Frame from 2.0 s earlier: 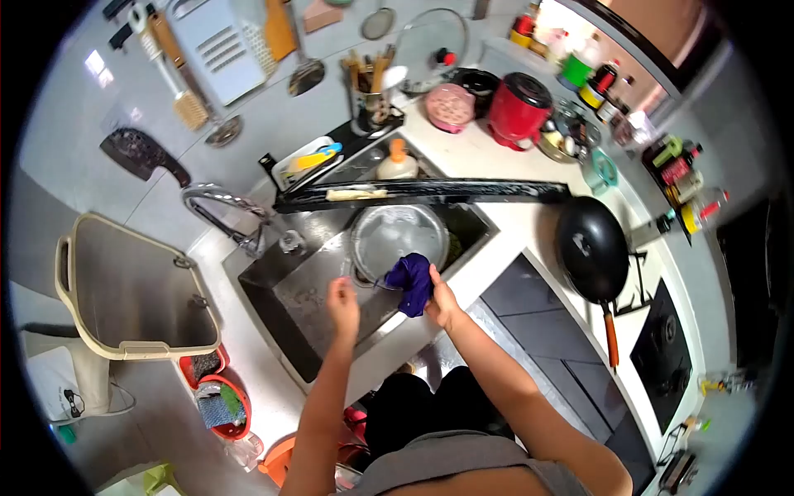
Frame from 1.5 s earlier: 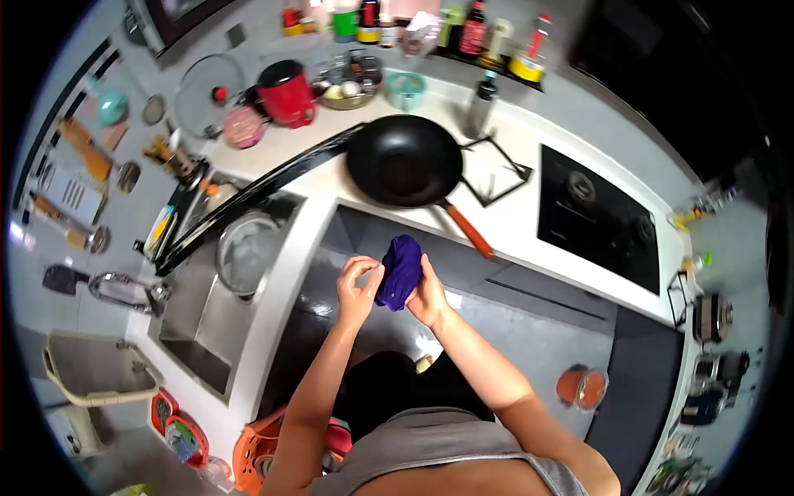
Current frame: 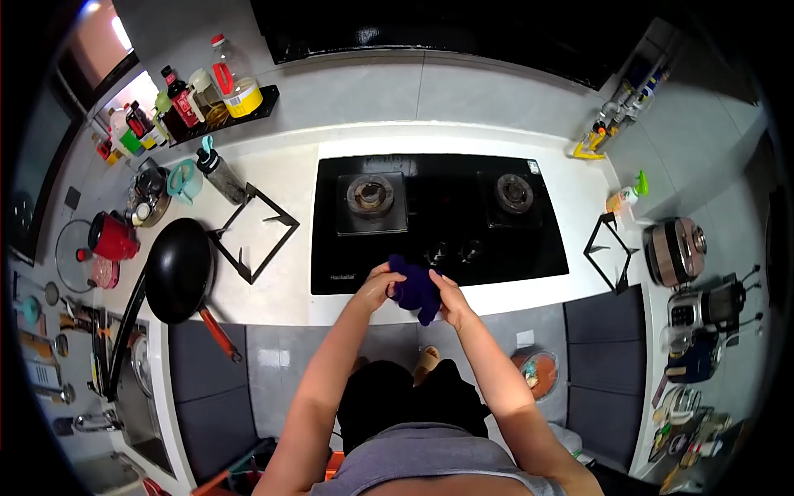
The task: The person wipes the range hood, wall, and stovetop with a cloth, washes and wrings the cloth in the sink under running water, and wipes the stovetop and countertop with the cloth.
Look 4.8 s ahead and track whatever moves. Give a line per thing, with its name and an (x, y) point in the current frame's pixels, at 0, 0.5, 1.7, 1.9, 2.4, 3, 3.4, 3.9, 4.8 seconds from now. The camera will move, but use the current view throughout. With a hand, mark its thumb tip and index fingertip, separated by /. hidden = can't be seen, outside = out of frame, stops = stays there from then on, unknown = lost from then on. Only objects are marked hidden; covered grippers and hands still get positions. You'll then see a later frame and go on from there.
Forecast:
purple cleaning cloth: (416, 289) (414, 279) (411, 268) (408, 289) (346, 249) (342, 184) (472, 40) outside outside
left hand: (405, 274)/(408, 268) (413, 266)/(416, 265) (367, 259)/(370, 265) (402, 270)/(398, 257) (378, 245)/(359, 228) (329, 173)/(341, 169) (360, 57)/(365, 47) (266, 54)/(276, 48) (335, 35)/(341, 30)
right hand: (432, 270)/(424, 274) (431, 270)/(435, 274) (444, 246)/(444, 256) (412, 264)/(402, 269) (428, 256)/(419, 257) (401, 178)/(393, 179) (477, 25)/(466, 20) outside outside

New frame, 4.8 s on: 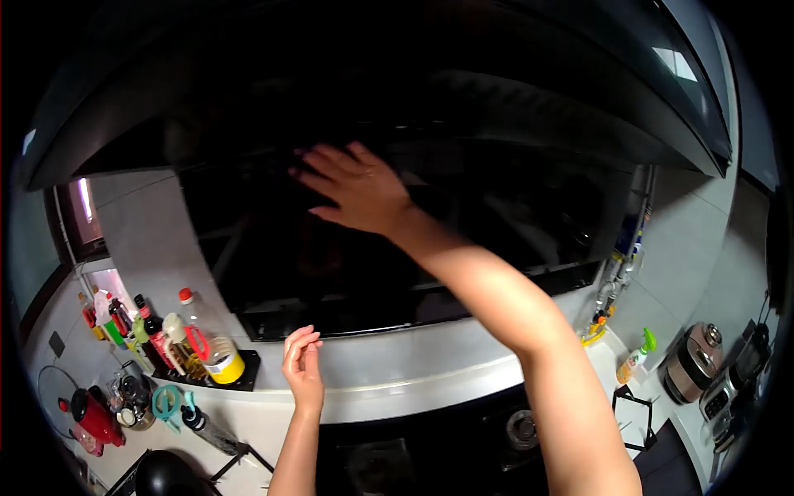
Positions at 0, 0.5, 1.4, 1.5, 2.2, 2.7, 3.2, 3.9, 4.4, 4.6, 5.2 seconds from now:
purple cleaning cloth: (323, 171) (584, 171) (440, 224) (371, 233) (281, 307) (513, 274) (608, 247) (643, 148) (438, 112) (267, 119) (254, 164)
left hand: (311, 343)/(318, 336) (463, 318)/(469, 312) (349, 369)/(357, 363) (318, 380)/(325, 376) (274, 407)/(281, 402) unknown
right hand: (318, 209)/(301, 171) (562, 188)/(568, 158) (399, 253)/(414, 212) (333, 268)/(337, 227) (293, 312)/(268, 297) (513, 283)/(507, 264) (596, 246)/(612, 230) (623, 134)/(630, 133) (332, 96)/(422, 82) (201, 146)/(244, 98) (282, 165)/(258, 151)

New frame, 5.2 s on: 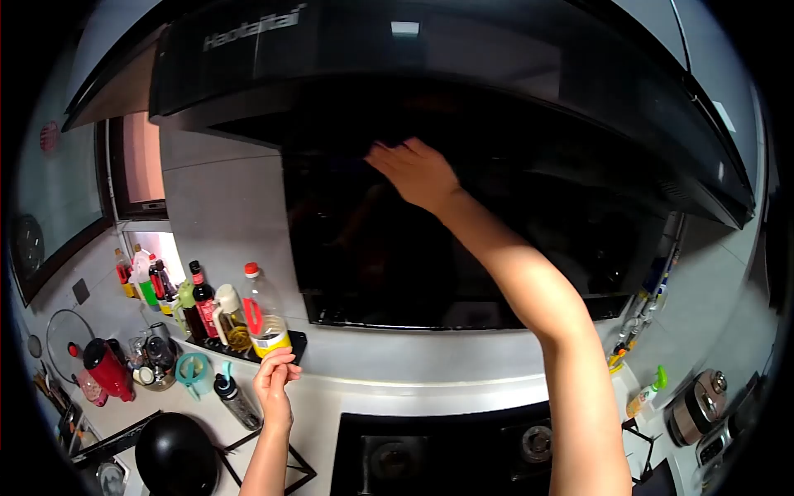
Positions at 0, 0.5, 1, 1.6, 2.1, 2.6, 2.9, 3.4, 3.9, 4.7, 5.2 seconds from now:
purple cleaning cloth: (366, 162) (569, 186) (443, 177) (394, 181) (652, 222) (613, 276) (530, 230) (308, 286) (566, 297) (605, 311) (474, 321)
left hand: (281, 364)/(291, 360) (370, 366)/(382, 362) (327, 376)/(337, 371) (368, 376)/(379, 372) (535, 339)/(542, 337) (535, 344)/(543, 340) (445, 361)/(454, 356) (309, 390)/(318, 384) (454, 373)/(461, 369) (525, 380)/(529, 379) (432, 399)/(441, 395)
right hand: (391, 169)/(370, 152) (558, 201)/(554, 192) (447, 205)/(427, 175) (397, 214)/(383, 184) (639, 229)/(648, 210) (596, 274)/(610, 262) (499, 239)/(514, 209) (321, 303)/(302, 283) (557, 306)/(556, 289) (592, 313)/(604, 302) (452, 330)/(460, 308)

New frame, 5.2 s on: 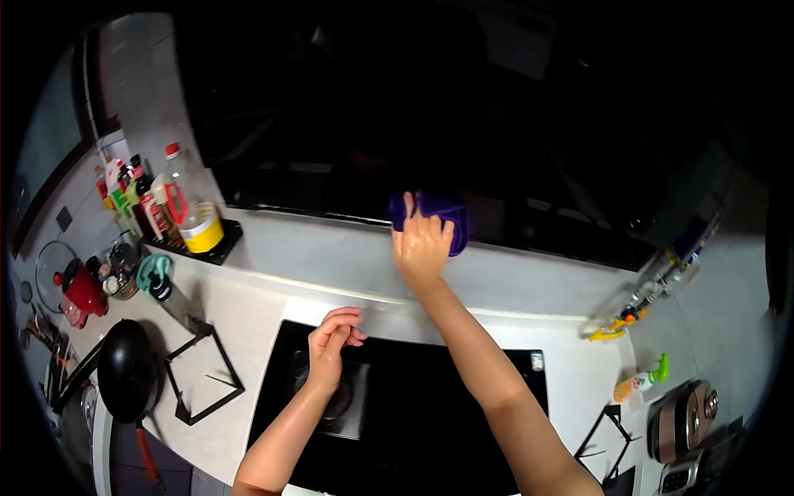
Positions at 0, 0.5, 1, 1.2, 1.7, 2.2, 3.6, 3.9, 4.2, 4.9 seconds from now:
purple cleaning cloth: (431, 221) (257, 199) (227, 269) (219, 295) (231, 211) (229, 206) (266, 210) (338, 265) (337, 274) hidden
black glass range hood panel: (453, 105) (453, 105) (453, 105) (453, 105) (453, 105) (453, 105) (453, 105) (467, 108) (463, 116) (500, 63)
left hand: (345, 325)/(360, 322) (208, 328)/(218, 327) (198, 319)/(201, 305) (222, 292)/(222, 280) (234, 221)/(226, 203) (225, 203)/(216, 196) (275, 232)/(280, 200) (323, 255)/(320, 236) (308, 259)/(313, 244) unknown
right hand: (397, 228)/(411, 198) (236, 207)/(243, 179) (237, 266)/(223, 249) (224, 295)/(216, 277) (304, 309)/(301, 287) (322, 324)/(317, 303) (512, 294)/(510, 278) (604, 227)/(585, 225) (648, 274)/(634, 276) unknown

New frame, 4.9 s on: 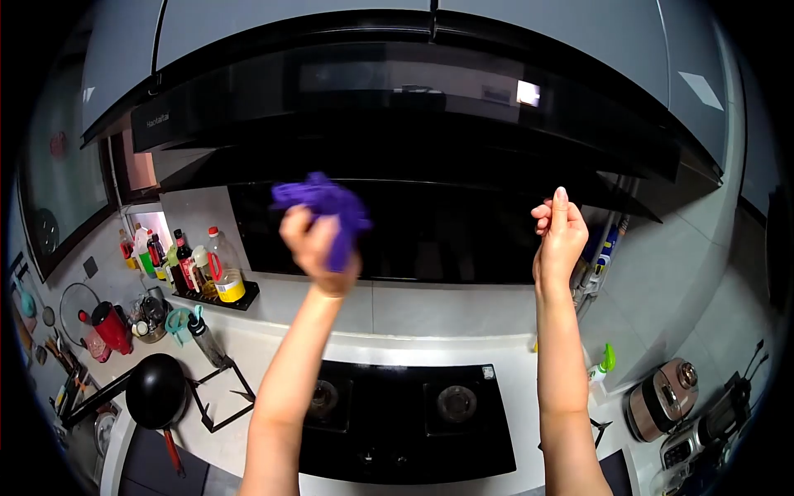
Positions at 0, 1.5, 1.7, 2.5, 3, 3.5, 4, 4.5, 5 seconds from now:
purple cleaning cloth: (325, 213) (537, 205) (599, 213) (471, 224) hidden hidden hidden hidden hidden
black glass range hood panel: (409, 167) (418, 172) (422, 170) (433, 167) (458, 175) (461, 181) (439, 193) (413, 172) (386, 168)
left hand: (343, 220)/(339, 214) (551, 207)/(570, 197) (610, 214)/(623, 207) (485, 221)/(463, 208) (561, 234)/(555, 213) (568, 231)/(570, 214) (505, 228)/(506, 211) (343, 209)/(333, 197) (311, 206)/(302, 200)
right hand: (563, 190)/(546, 204) (595, 224)/(573, 226) (614, 244)/(637, 227) (603, 221)/(640, 217) (608, 221)/(641, 220) (606, 219)/(643, 222) (603, 224)/(641, 229) (603, 214)/(634, 218) (606, 211)/(632, 213)

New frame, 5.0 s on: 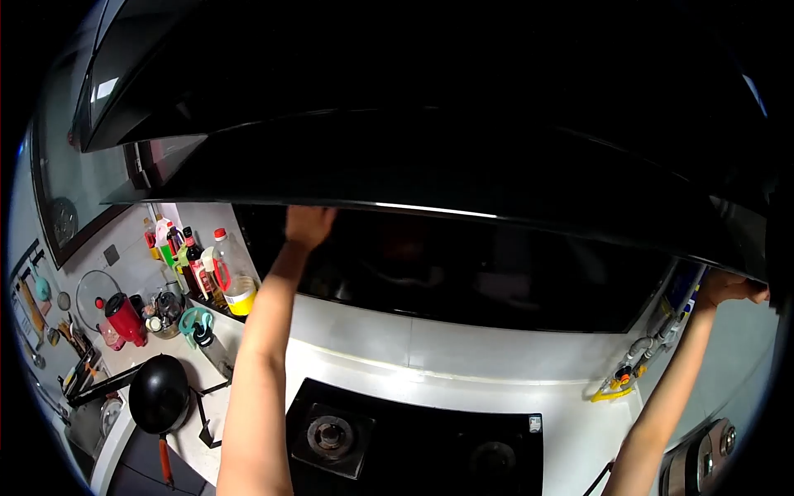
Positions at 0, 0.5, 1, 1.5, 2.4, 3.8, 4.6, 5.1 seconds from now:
purple cleaning cloth: hidden (233, 196) (290, 268) (574, 295) (506, 288) hidden hidden hidden
black glass range hood panel: (440, 164) (411, 153) (436, 147) (482, 170) (467, 169) (430, 152) (511, 162) (590, 179)
left hand: (334, 210)/(324, 201) (269, 199)/(257, 185) (310, 263)/(297, 245) (586, 311)/(591, 290) (515, 298)/(518, 275) (264, 171)/(262, 168) (550, 184)/(545, 172) (670, 236)/(669, 230)

